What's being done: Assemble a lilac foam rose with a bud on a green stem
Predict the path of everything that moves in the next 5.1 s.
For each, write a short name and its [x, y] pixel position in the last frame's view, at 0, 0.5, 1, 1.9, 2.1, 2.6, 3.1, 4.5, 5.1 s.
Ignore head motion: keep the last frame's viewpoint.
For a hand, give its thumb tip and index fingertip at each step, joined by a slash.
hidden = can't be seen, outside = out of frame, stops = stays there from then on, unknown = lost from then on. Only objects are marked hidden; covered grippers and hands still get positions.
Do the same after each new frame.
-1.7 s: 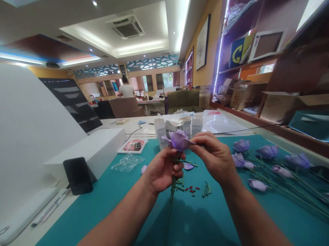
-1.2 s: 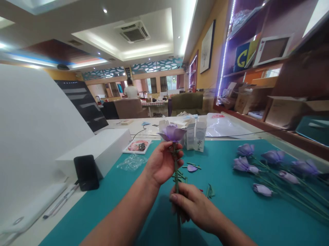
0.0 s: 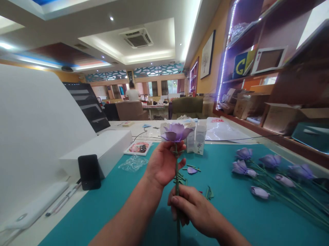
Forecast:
lilac rose head: [176, 133] [175, 132] [175, 132] [178, 133] [183, 134] [182, 143] [181, 149] [194, 141] [198, 143]
long green thorny stem: [177, 191] [176, 189] [171, 195] [169, 186] [172, 185] [155, 177] [149, 181] [161, 202] [171, 206]
lilac petal: [192, 171] [192, 171] [192, 171] [202, 139] [215, 133] [215, 152] [198, 165] [206, 144] [209, 144]
small lilac rose bud: hidden hidden hidden hidden hidden [186, 141] [185, 148] hidden hidden
left hand: [174, 143]/[175, 144] [174, 141]/[180, 142] [174, 140]/[179, 142] [174, 141]/[182, 145] [177, 143]/[186, 147] [174, 154]/[176, 155] [171, 159]/[173, 158] [188, 150]/[189, 155] [192, 153]/[196, 158]
right hand: [168, 197]/[171, 206] [168, 194]/[173, 200] [177, 194]/[174, 191] [203, 140]/[205, 142] [219, 136]/[221, 134] [227, 158]/[223, 159] [216, 169]/[204, 170] [216, 147]/[210, 152] [219, 146]/[215, 153]

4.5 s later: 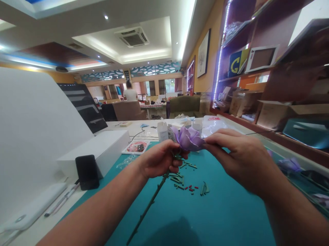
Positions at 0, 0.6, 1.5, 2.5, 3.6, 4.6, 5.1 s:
lilac rose head: [186, 139] [190, 140] [188, 172] [186, 174] [184, 176] [170, 164] [171, 165]
long green thorny stem: [154, 196] [165, 200] [186, 241] [184, 238] [185, 240] [169, 195] [168, 199]
lilac petal: [197, 141] [200, 141] [195, 168] [194, 170] hidden [221, 222] [221, 222]
left hand: [180, 147]/[182, 152] [185, 150]/[188, 154] [186, 185]/[193, 189] [184, 187]/[189, 193] [186, 187]/[189, 188] [170, 165]/[175, 166] [171, 167]/[175, 168]
right hand: [205, 143]/[200, 148] [209, 142]/[206, 150] [203, 169]/[203, 177] [200, 172]/[199, 180] [195, 179]/[196, 187] [176, 160]/[176, 163] [179, 163]/[179, 166]

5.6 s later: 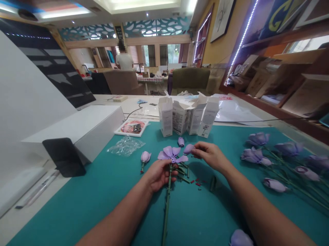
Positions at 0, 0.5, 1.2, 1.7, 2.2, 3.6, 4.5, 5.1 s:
lilac rose head: [171, 156] [170, 155] [172, 153] [180, 160] [174, 158] [171, 147] [171, 161] [171, 163]
long green thorny stem: [168, 204] [165, 199] [164, 203] [168, 207] [163, 207] [145, 207] stops
lilac petal: [189, 148] [195, 158] stops
small lilac rose bud: [181, 141] [181, 141] [187, 145] [190, 150] [204, 149] [203, 152] stops
left hand: [173, 161]/[176, 163] [172, 160]/[173, 160] [175, 159]/[176, 158] [175, 163]/[175, 161] [164, 153]/[167, 158] [174, 149]/[178, 152] [174, 161]/[179, 159] [179, 162]/[180, 162]
right hand: [191, 151]/[191, 154] [188, 143]/[187, 140] [187, 149]/[184, 142] [190, 152]/[186, 146] [203, 151]/[201, 148] [181, 158]/[176, 159] [187, 143]/[188, 144] [188, 149]/[190, 150]

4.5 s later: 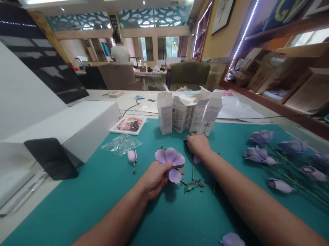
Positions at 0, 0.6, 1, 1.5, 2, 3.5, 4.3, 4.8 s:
lilac rose head: [171, 163] [171, 165] [173, 165] [177, 161] [180, 156] [183, 156] [175, 148] [173, 150]
left hand: [174, 163]/[180, 160] [180, 165]/[181, 164] [181, 166]/[181, 171] [179, 164]/[180, 164] [182, 169]/[183, 158] [183, 167]/[181, 151] [178, 161]/[174, 149] [173, 159]/[170, 151]
right hand: [188, 142]/[188, 143] [191, 150]/[193, 151] [185, 162]/[185, 167] [185, 161]/[193, 172] [204, 151]/[200, 139] [190, 163]/[199, 173] [209, 142]/[208, 149] [198, 142]/[192, 139]

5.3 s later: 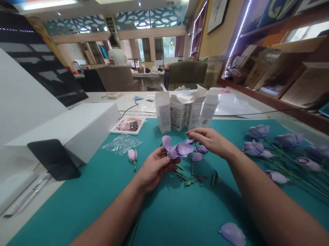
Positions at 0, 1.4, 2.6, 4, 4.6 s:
lilac rose head: [176, 148] [180, 154] [176, 148] [175, 148] [173, 144]
right hand: [189, 137]/[184, 137] [188, 144]/[194, 150] [190, 146]/[201, 159] [186, 148]/[194, 157] [186, 141]/[185, 142]

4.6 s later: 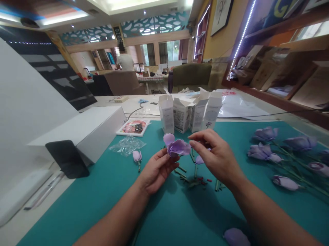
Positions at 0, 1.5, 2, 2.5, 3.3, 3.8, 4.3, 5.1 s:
lilac rose head: [176, 146] [169, 145] [165, 146] [165, 146] [169, 148] [173, 150] [169, 145] [170, 148]
lilac petal: [236, 238] [236, 238] [236, 238] [236, 238] [236, 238] [236, 238] [236, 238] [214, 204]
lilac petal: [199, 160] [197, 161] [179, 154] [176, 155] [176, 158] [182, 151] [181, 149] [179, 157]
left hand: [174, 153]/[174, 149] [169, 155]/[169, 148] [167, 154]/[165, 148] [171, 155]/[165, 152] [174, 156]/[169, 151] [174, 158]/[175, 154] [167, 152]/[167, 151] [168, 157]/[170, 155]
right hand: [189, 143]/[187, 143] [196, 156]/[202, 159] [185, 154]/[187, 157] [182, 153]/[186, 160] [182, 155]/[183, 161] [186, 149]/[182, 150] [214, 179]/[211, 177] [217, 204]/[216, 210]

